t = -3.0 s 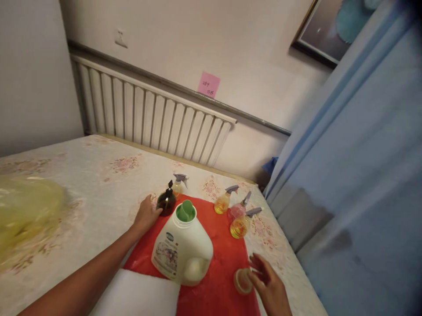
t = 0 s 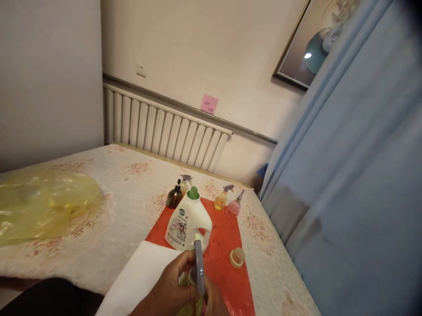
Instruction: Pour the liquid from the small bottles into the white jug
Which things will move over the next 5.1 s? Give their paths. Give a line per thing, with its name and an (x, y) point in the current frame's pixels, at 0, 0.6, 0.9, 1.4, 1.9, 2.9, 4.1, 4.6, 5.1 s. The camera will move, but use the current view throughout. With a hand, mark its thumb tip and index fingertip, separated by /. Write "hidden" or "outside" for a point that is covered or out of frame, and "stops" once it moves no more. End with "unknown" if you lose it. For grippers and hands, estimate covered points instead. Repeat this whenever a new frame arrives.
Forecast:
ribbed yellow-green spray bottle: (189, 302) (190, 304) (188, 305) (188, 305) (189, 303) (205, 273) (208, 196) stops
gray spray head with pale yellow trigger: (199, 265) (198, 269) (196, 272) (200, 257) (198, 247) (147, 205) (149, 211) stops
left hand: (206, 290)/(202, 270) (202, 293)/(202, 273) (201, 290)/(206, 280) (202, 274)/(205, 267) (203, 264)/(205, 264) (149, 210)/(155, 203) (151, 221)/(156, 216) stops
right hand: outside/(187, 270) outside/(189, 267) outside/(189, 270) outside/(183, 275) outside/(190, 273) (206, 288)/(208, 250) (213, 204)/(209, 187) (216, 202)/(210, 187) (215, 199)/(209, 185)

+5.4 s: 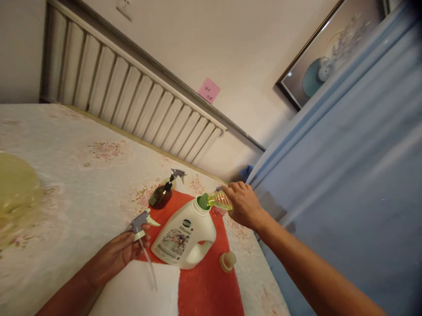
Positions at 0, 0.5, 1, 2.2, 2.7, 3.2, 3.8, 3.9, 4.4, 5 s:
ribbed yellow-green spray bottle: (222, 201) (222, 199) (220, 197) (220, 202) (221, 210) (225, 269) (224, 275) (225, 275) (221, 292) (223, 294)
gray spray head with pale yellow trigger: (140, 222) (140, 222) (140, 222) (130, 236) (142, 238) (199, 198) (224, 221) (229, 236) (227, 246) (228, 244)
left hand: (139, 235)/(147, 226) (138, 234)/(147, 226) (139, 235)/(147, 226) (132, 248)/(136, 240) (151, 254)/(148, 243) (209, 214)/(205, 207) (235, 242)/(228, 227) (239, 254)/(234, 237) (232, 268)/(232, 247) (235, 266)/(230, 247)
right hand: (228, 207)/(221, 190) (228, 203)/(221, 187) (229, 198)/(219, 185) (229, 206)/(221, 191) (226, 219)/(225, 200) (226, 277)/(226, 250) (223, 288)/(224, 256) (222, 291)/(223, 257) (218, 309)/(217, 251) outside/(216, 272)

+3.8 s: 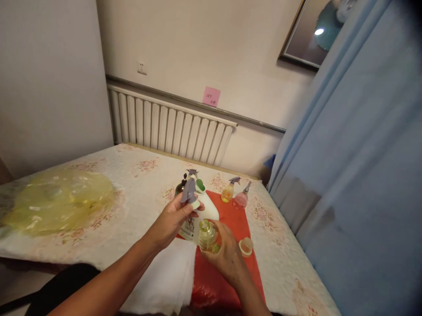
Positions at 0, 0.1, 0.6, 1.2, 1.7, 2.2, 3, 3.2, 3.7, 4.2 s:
ribbed yellow-green spray bottle: (209, 237) (208, 237) (205, 248) (203, 247) (202, 252) (202, 253) (203, 254) (203, 253) (203, 253) (201, 256)
gray spray head with pale yellow trigger: (190, 190) (197, 202) (200, 211) (200, 209) (200, 212) (199, 213) (204, 214) (204, 214) (200, 218) (198, 219)
left hand: (196, 204)/(197, 196) (202, 213)/(204, 204) (201, 224)/(207, 213) (201, 222)/(206, 213) (202, 225)/(206, 218) (201, 226)/(204, 215) (202, 227)/(206, 215) (204, 228)/(207, 213) (203, 225)/(207, 216) (203, 229)/(206, 221)
right hand: (208, 247)/(208, 223) (207, 248)/(207, 223) (200, 258)/(204, 220) (198, 261)/(200, 233) (196, 264)/(197, 232) (195, 264)/(197, 232) (196, 265)/(200, 230) (196, 264)/(198, 232) (196, 264)/(199, 231) (195, 266)/(195, 237)

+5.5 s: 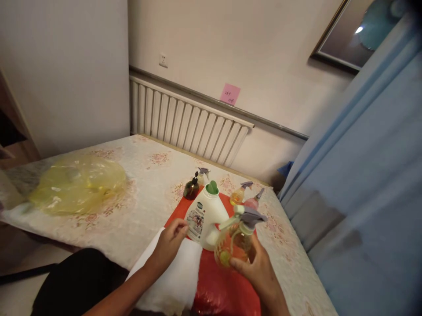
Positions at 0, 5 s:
ribbed yellow-green spray bottle: (234, 247) (218, 181)
gray spray head with pale yellow trigger: (250, 218) (220, 175)
left hand: (188, 227)/(189, 231) (214, 244)/(216, 233)

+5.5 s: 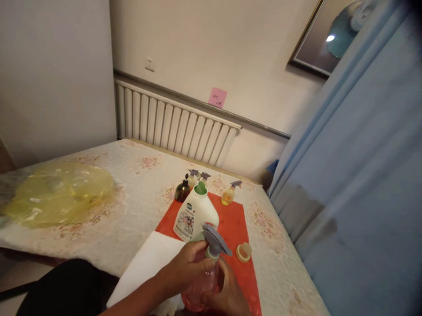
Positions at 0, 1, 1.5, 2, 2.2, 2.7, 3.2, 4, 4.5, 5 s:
pink spray bottle: (202, 286) (208, 281) (199, 288) (198, 293) (197, 292) (197, 293) (196, 292) (199, 273) (200, 271) (225, 215)
gray spray head with green trigger: (216, 241) (215, 240) (213, 249) (209, 252) (209, 253) (208, 250) (206, 252) (181, 208) (157, 198) (148, 227)
left hand: (218, 261)/(218, 259) (217, 254)/(216, 259) (211, 279)/(217, 254) (213, 287)/(217, 256) (212, 284)/(220, 257) (210, 282)/(219, 252) (215, 275)/(211, 254) (197, 218)/(195, 210) (180, 207)/(178, 209) (163, 230)/(162, 236)
right hand: (204, 300)/(203, 258) (201, 297)/(201, 259) (201, 307)/(201, 259) (198, 309)/(202, 257) (201, 315)/(203, 258) (199, 314)/(201, 259) (196, 315)/(196, 261) (198, 290)/(198, 247) (200, 290)/(199, 247) (221, 220)/(220, 204)

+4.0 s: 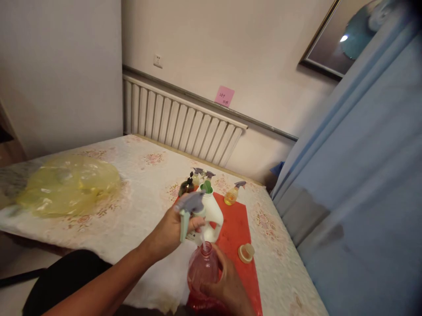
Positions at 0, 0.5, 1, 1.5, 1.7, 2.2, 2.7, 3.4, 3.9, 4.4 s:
pink spray bottle: (204, 271) (205, 269) (231, 215) (225, 193) (224, 193) (224, 192) stops
gray spray head with green trigger: (190, 205) (167, 194) (154, 223) (151, 230) (150, 231) (150, 232) stops
left hand: (206, 217)/(204, 209) (190, 204)/(186, 206) (169, 226)/(168, 232) (165, 234)/(165, 240) (163, 235)/(164, 241) (163, 236)/(163, 241) stops
right hand: (203, 288)/(203, 245) (205, 287)/(204, 245) (227, 220)/(227, 204) (229, 199)/(225, 184) (230, 199)/(225, 185) (231, 198)/(226, 185) (231, 197)/(225, 184) (227, 195)/(225, 181) (232, 195)/(225, 181) (230, 193)/(225, 179)

